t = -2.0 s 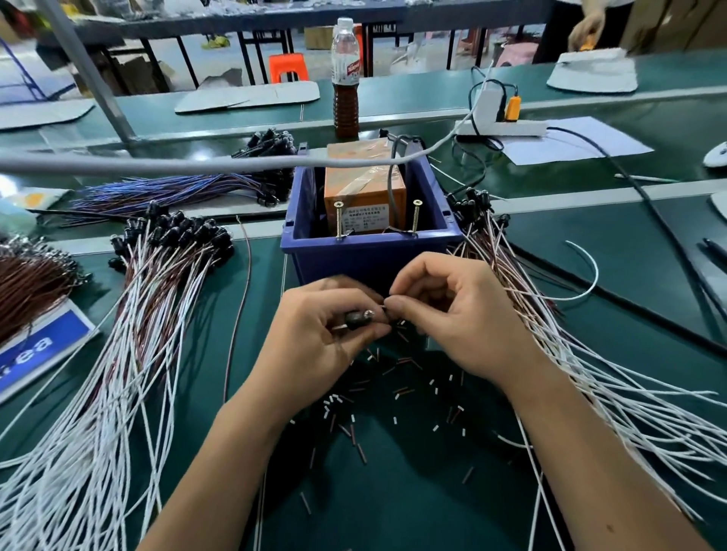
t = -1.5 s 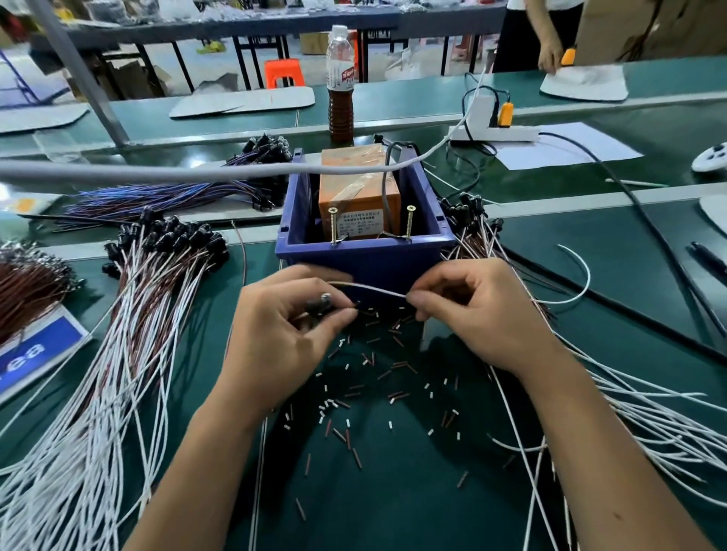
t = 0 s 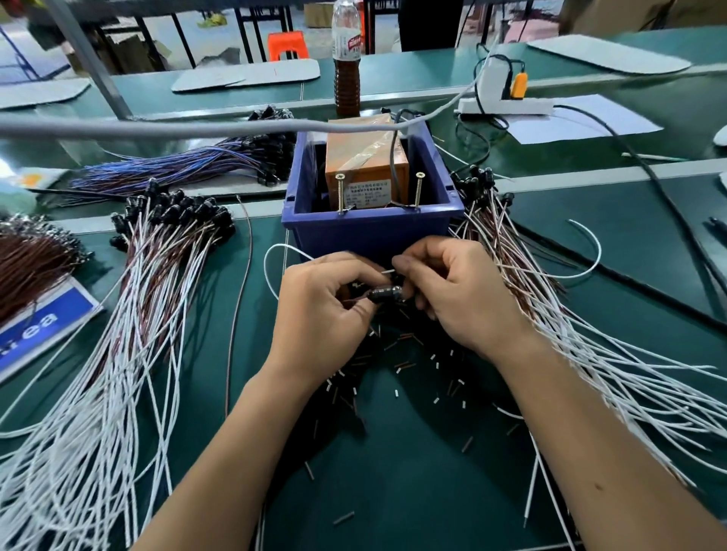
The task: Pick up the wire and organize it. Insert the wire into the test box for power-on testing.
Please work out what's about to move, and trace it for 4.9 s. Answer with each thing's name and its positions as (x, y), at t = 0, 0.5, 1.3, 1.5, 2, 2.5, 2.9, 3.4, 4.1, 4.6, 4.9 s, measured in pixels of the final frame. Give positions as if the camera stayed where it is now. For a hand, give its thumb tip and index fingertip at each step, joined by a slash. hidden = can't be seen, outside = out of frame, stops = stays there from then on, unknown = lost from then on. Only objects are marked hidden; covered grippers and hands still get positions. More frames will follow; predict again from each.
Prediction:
white and brown wire with black bulb socket: (383, 294) (342, 266) (277, 242) (283, 242) (299, 246) (245, 237) (237, 238) (250, 243) (277, 237) stops
left hand: (373, 295)/(383, 285) (371, 274)/(368, 275) (361, 261)/(365, 264) (367, 269)/(364, 278) (378, 275)/(380, 284) (334, 241)/(335, 245) (325, 224)/(327, 236) (334, 224)/(322, 224) (336, 217)/(338, 219) stops
right hand: (396, 259)/(397, 276) (422, 235)/(422, 255) (364, 277)/(352, 246) (359, 280)/(342, 272) (363, 282)/(347, 265) (426, 218)/(401, 225) (472, 200)/(482, 215) (450, 210)/(467, 195) (448, 220)/(437, 197) (443, 230)/(431, 201) (442, 231)/(432, 201)

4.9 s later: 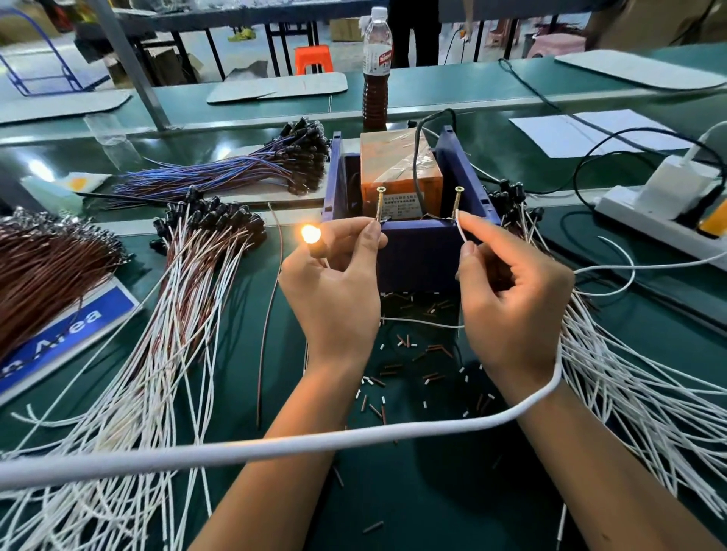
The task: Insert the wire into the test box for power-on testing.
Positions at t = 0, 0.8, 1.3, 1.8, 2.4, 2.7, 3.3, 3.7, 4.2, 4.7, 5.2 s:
white and brown wire with black bulb socket: (317, 245) (314, 247) (412, 206) (569, 30) (542, 156) (531, 200) hidden hidden hidden hidden hidden
left hand: (371, 227)/(376, 226) (373, 228)/(375, 225) (504, 233)/(505, 230) (591, 61)/(651, 61) (551, 162)/(552, 190) (525, 216)/(521, 217) (560, 208)/(549, 222) (527, 282)/(533, 262) (253, 270)/(258, 266) (218, 270)/(218, 267) (242, 292)/(248, 294)
right hand: (476, 244)/(467, 215) (480, 241)/(471, 211) (612, 126)/(595, 134) (631, 169)/(566, 221) (638, 308)/(633, 324) (572, 334)/(605, 346) (565, 276)/(577, 283) (511, 288)/(533, 295) (286, 335)/(299, 332) (253, 297)/(247, 300) (283, 251)/(269, 276)

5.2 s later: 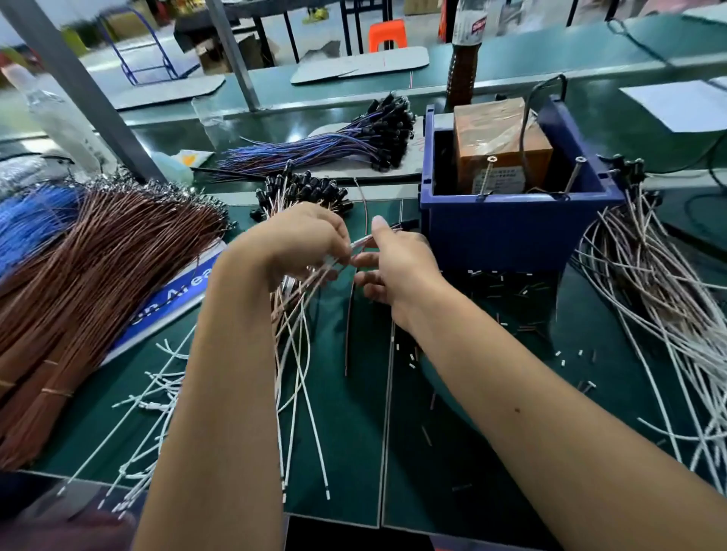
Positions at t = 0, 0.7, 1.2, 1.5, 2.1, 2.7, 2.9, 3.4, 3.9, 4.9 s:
white and brown wire with black bulb socket: (398, 228) (389, 192) (396, 98) (316, 94) (425, 134) (483, 235) (471, 232) (437, 214) (477, 239) (482, 229)
left hand: (338, 259)/(345, 260) (327, 209)/(321, 212) (343, 105)/(406, 151) (324, 100)/(363, 114) (460, 182)/(440, 195) (497, 274)/(495, 275) (487, 274)/(478, 281) (472, 260)/(466, 267) (502, 305)/(497, 307) (512, 296)/(508, 303)
right hand: (376, 222)/(361, 246) (371, 215)/(351, 247) (396, 144)/(389, 187) (410, 150)/(407, 201) (498, 231)/(497, 247) (514, 259)/(512, 262) (531, 238)/(531, 250) (541, 390)/(540, 361) (502, 288)/(511, 280) (508, 274)/(507, 279)

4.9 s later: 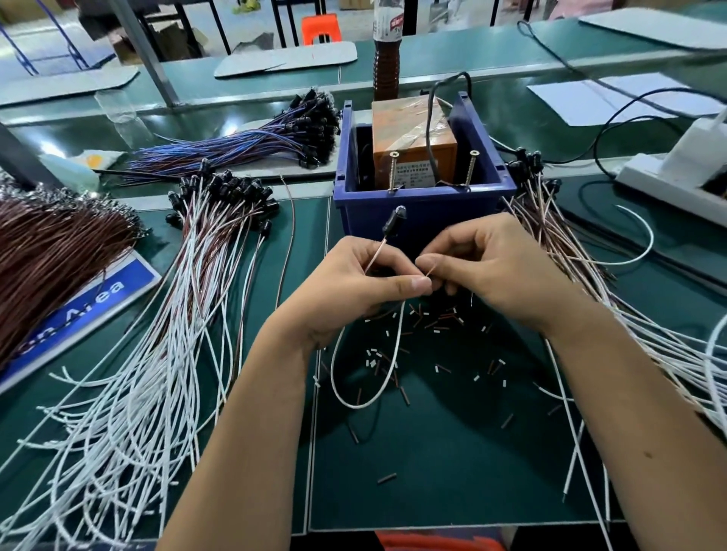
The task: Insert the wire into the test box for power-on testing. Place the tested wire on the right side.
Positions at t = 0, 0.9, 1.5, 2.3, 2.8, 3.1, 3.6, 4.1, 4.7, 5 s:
white and brown wire with black bulb socket: (393, 224) (393, 230) (398, 238) (390, 226) (348, 198) (331, 189) (320, 183) (316, 178) (315, 193) (315, 190)
left hand: (424, 287)/(421, 294) (429, 296)/(422, 302) (419, 303)/(414, 308) (417, 288)/(420, 300) (399, 254)/(401, 268) (393, 231)/(399, 244) (384, 227)/(384, 233) (386, 212)/(387, 218) (374, 197)/(379, 198) (377, 198)/(380, 199)
right hand: (422, 266)/(421, 271) (433, 263)/(430, 260) (427, 288)/(422, 292) (424, 270)/(421, 277) (425, 266)/(425, 283) (414, 256)/(405, 273) (426, 236)/(431, 237) (450, 218)/(450, 224) (489, 201)/(493, 182) (494, 200)/(487, 184)

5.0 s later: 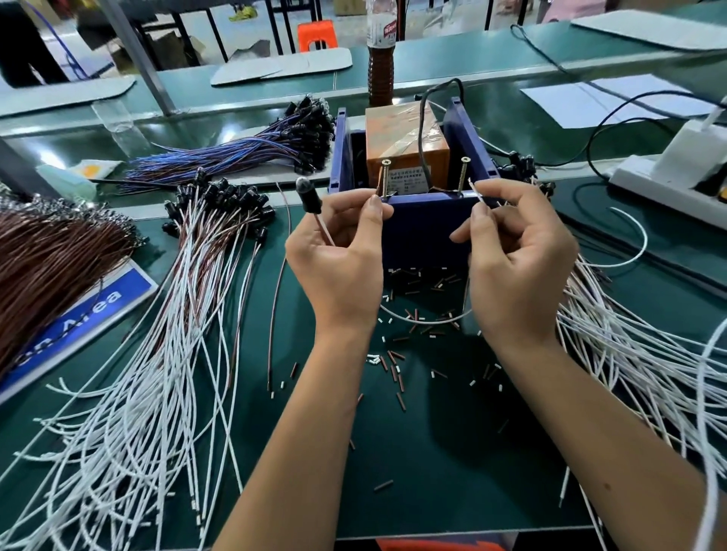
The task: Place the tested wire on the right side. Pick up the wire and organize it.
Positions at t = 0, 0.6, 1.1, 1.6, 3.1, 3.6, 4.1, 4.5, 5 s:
white and brown wire with black bulb socket: (309, 198) (317, 198) (317, 198) (312, 202) (577, 107) (529, 176) hidden hidden hidden
white and brown wire with black bulb socket: (261, 235) (261, 235) (261, 235) (261, 235) (261, 235) (261, 235) (261, 235) (261, 235) (233, 190)
left hand: (371, 205)/(373, 206) (374, 206)/(379, 205) (375, 206)/(380, 206) (372, 207)/(377, 205) (570, 120)/(579, 142) (531, 189)/(537, 197) (557, 174)/(553, 200) (476, 244)/(487, 265) (237, 272)/(228, 263)
right hand: (487, 206)/(479, 190) (488, 200)/(477, 187) (486, 202)/(475, 187) (487, 203)/(475, 191) (672, 224)/(678, 261) (567, 297)/(613, 326) (568, 269)/(624, 297) (476, 268)/(507, 294) (280, 306)/(287, 306)

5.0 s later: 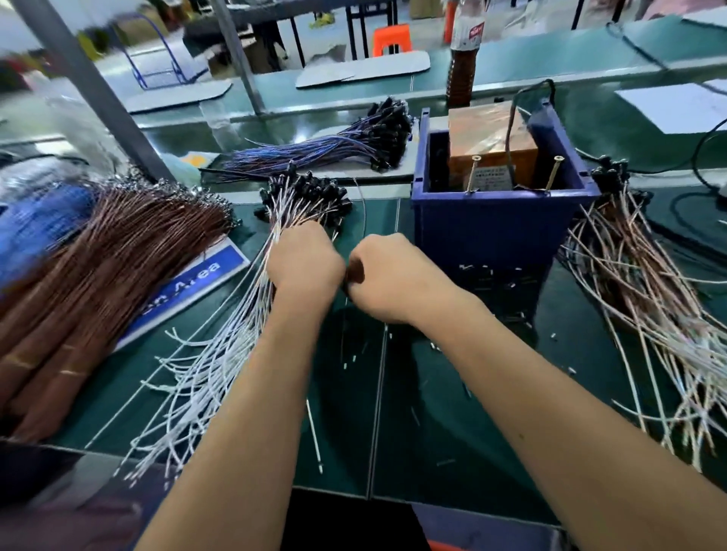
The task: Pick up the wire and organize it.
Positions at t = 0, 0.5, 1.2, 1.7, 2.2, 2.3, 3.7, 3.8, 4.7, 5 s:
white and brown wire with black bulb socket: (322, 181) (299, 130) (317, 133) (474, 224) (459, 242) (460, 243) (456, 242) (443, 233) (503, 262) (464, 240)
left hand: (317, 255)/(309, 247) (305, 187)/(310, 184) (365, 147)/(358, 175) (479, 263)/(478, 258) (466, 274)/(465, 273) (468, 272)/(467, 269) (459, 269)/(458, 271) (455, 264)/(456, 265) (501, 295)/(498, 290) (478, 272)/(471, 270)
right hand: (355, 287)/(363, 288) (323, 221)/(330, 239) (456, 227)/(457, 232) (502, 259)/(498, 252) (501, 261)/(500, 255) (497, 264)/(497, 258) (524, 234)/(523, 243) (506, 241)/(514, 252) (511, 273)/(511, 288) (555, 250)/(547, 251)

